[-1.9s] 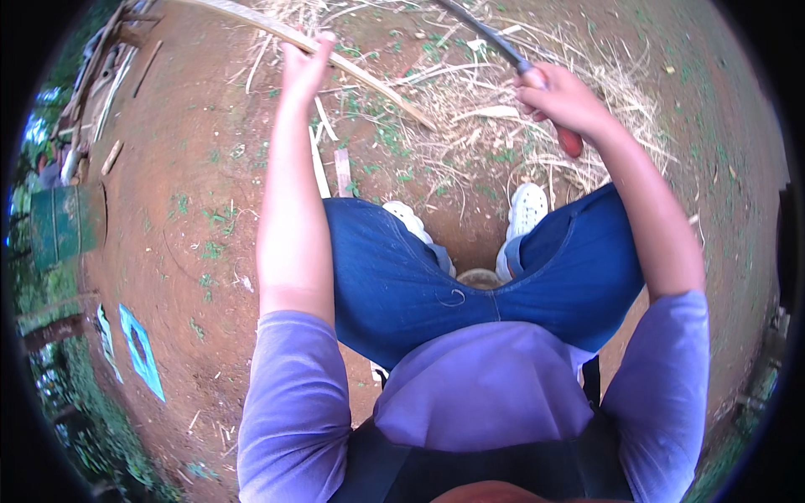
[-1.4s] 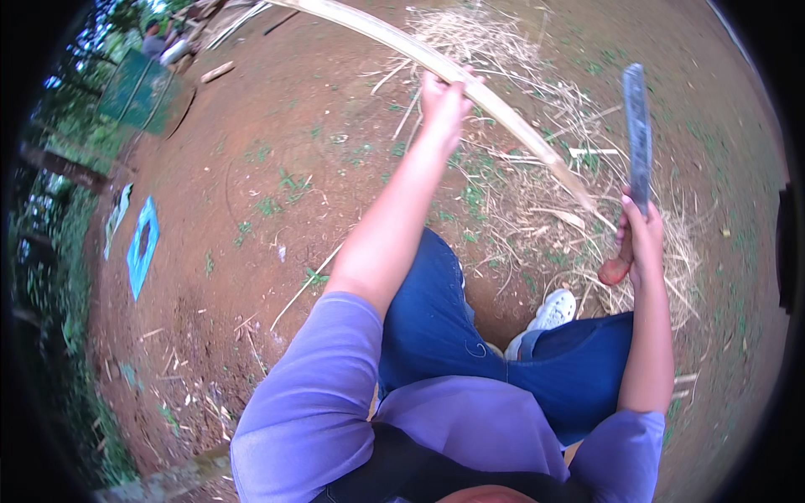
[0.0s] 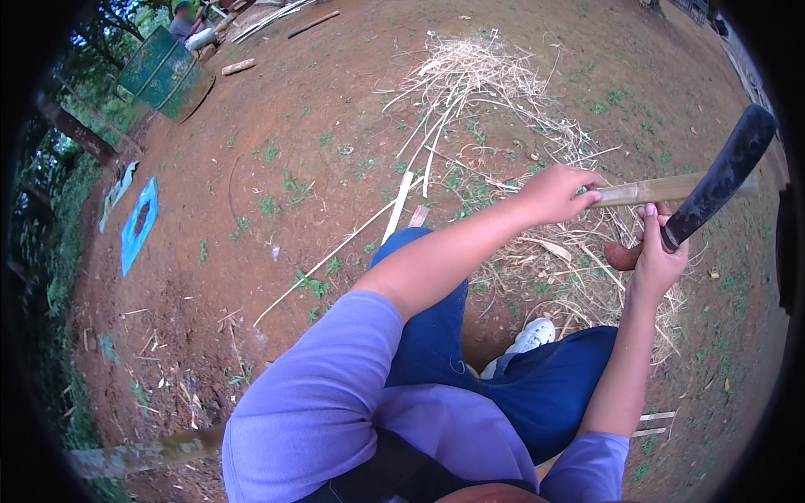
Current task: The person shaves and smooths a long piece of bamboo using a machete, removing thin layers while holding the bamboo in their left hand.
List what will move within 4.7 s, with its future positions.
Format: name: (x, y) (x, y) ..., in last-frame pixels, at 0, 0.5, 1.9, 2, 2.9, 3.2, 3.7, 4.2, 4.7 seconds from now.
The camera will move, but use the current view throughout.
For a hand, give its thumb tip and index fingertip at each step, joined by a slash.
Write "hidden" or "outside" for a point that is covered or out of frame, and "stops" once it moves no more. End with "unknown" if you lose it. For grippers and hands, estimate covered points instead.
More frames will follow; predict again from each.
long bamboo strip: (654, 191) (546, 133) (591, 95) (585, 91) (600, 90) stops
machete with orange handle: (698, 207) (687, 212) (611, 168) (607, 164) (604, 169) (600, 165) (594, 163) stops
left hand: (596, 202)/(601, 180) (560, 107)/(557, 107) (554, 144)/(557, 139) (502, 100)/(509, 91) (628, 83)/(635, 86) (623, 74)/(640, 84) (613, 59)/(628, 60) (625, 75)/(639, 66) (637, 48)/(644, 52)
right hand: (653, 206)/(654, 214) (645, 207)/(648, 214) (582, 171)/(591, 174) (578, 167)/(588, 171) (574, 170)/(587, 166) (570, 170)/(586, 162) (564, 171)/(582, 160) stops

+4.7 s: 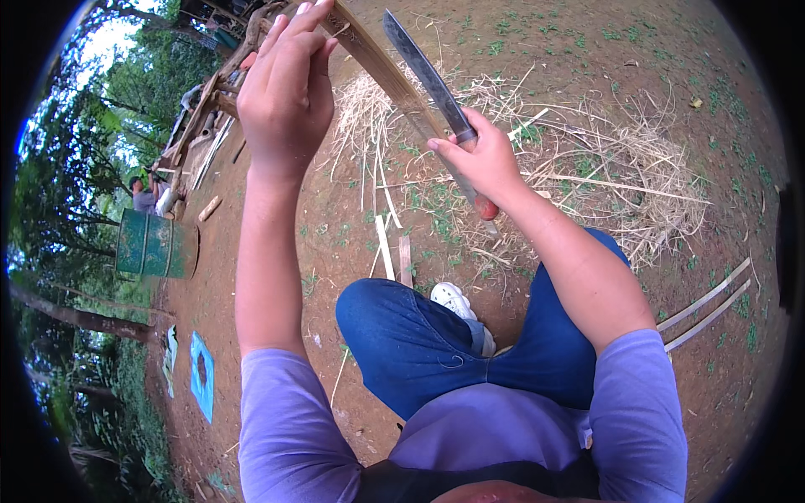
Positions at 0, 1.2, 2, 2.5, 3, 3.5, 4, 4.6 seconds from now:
long bamboo strip: (381, 69) (391, 57) (404, 99) (330, 158) (337, 169) (347, 180) (352, 177) (343, 173)
machete with orange handle: (453, 116) (459, 109) (457, 128) (505, 184) (460, 211) (450, 225) (443, 228) (453, 231)
left hand: (328, 35)/(326, 36) outside (374, 70)/(391, 56) (280, 137)/(308, 134) (252, 176)/(308, 149) (249, 202)/(304, 164) (275, 179)/(292, 126) (246, 182)/(295, 150)
right hand: (431, 144)/(447, 119) (442, 142)/(458, 114) (435, 151)/(447, 134) (495, 204)/(499, 174) (469, 247)/(466, 227) (451, 263)/(452, 226) (460, 253)/(455, 220) (461, 252)/(456, 227)

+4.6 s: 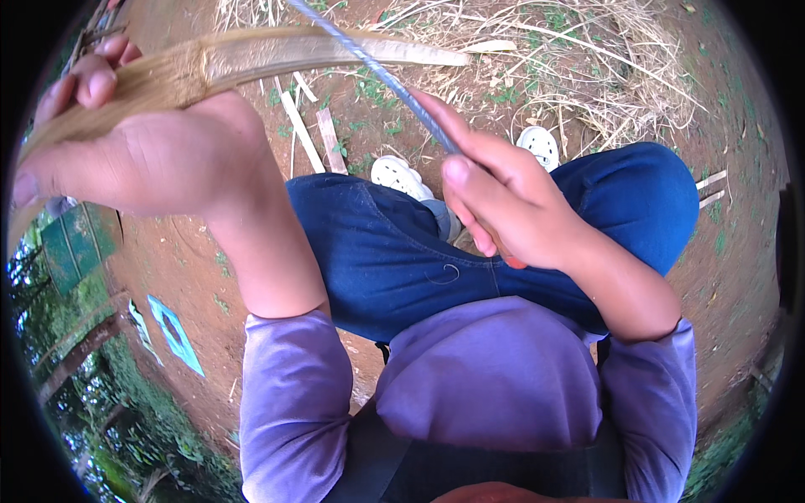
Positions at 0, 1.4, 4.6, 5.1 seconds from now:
long bamboo strip: (176, 73) (190, 68) (194, 64) (197, 52)
machete with orange handle: (421, 116) (448, 108) (460, 96) (451, 97)
right hand: (446, 159)/(420, 104) (455, 143)/(432, 92) (465, 114)/(462, 92) (459, 115)/(449, 91)

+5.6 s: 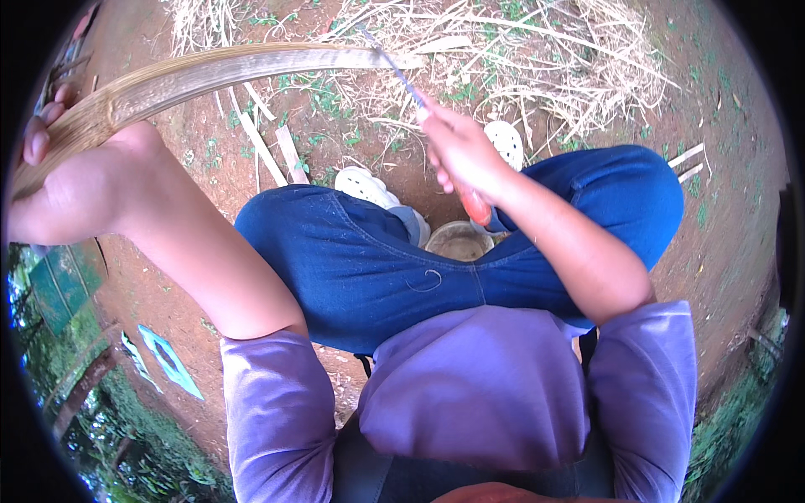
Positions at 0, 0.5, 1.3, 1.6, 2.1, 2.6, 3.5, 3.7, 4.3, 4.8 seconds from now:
long bamboo strip: (132, 98) (130, 104) (130, 105) (128, 107) (127, 106) (132, 106) (133, 111) (129, 102) (118, 115) (123, 121)
machete with orange handle: (419, 101) (431, 95) (420, 99) (427, 104) (453, 102) (432, 100) (447, 102) (450, 97) (325, 116) (365, 108)
right hand: (423, 119)/(418, 97) (430, 115)/(428, 91) (429, 119)/(428, 96) (428, 122)/(429, 96) (452, 113)/(452, 97) (434, 114)/(428, 92) (441, 104)/(441, 97) (446, 108)/(445, 103) (366, 169)/(344, 112) (381, 146)/(363, 102)

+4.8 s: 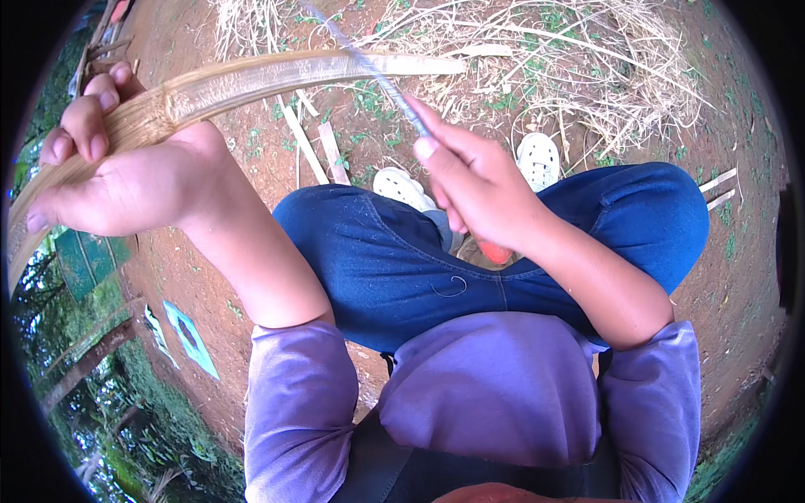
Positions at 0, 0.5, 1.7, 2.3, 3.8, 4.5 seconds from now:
machete with orange handle: (406, 111) (392, 111) (385, 121) (395, 123) (404, 111) (413, 117)
left hand: (44, 259)/(66, 147) (43, 244)/(69, 140) (41, 173)/(78, 136) (63, 153)/(81, 139) (61, 150)/(84, 139) (51, 155)/(81, 139)
right hand: (419, 147)/(405, 104) (411, 153)/(396, 105) (410, 161)/(387, 99) (413, 156)/(404, 103) (420, 133)/(411, 99) (424, 140)/(411, 110)

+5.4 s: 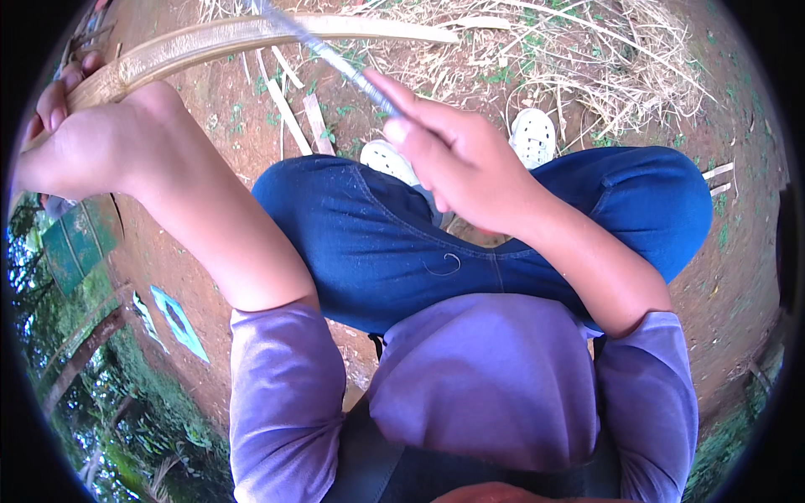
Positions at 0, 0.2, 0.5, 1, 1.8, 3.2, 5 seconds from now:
machete with orange handle: (375, 96) (398, 81) (400, 81) (414, 74) (424, 80) (442, 77) (455, 84)
right hand: (396, 132)/(378, 73) (406, 112)/(395, 73) (401, 108)/(394, 68) (411, 103)/(409, 70) (417, 105)/(417, 75) (441, 94)/(440, 72) (459, 96)/(459, 85)

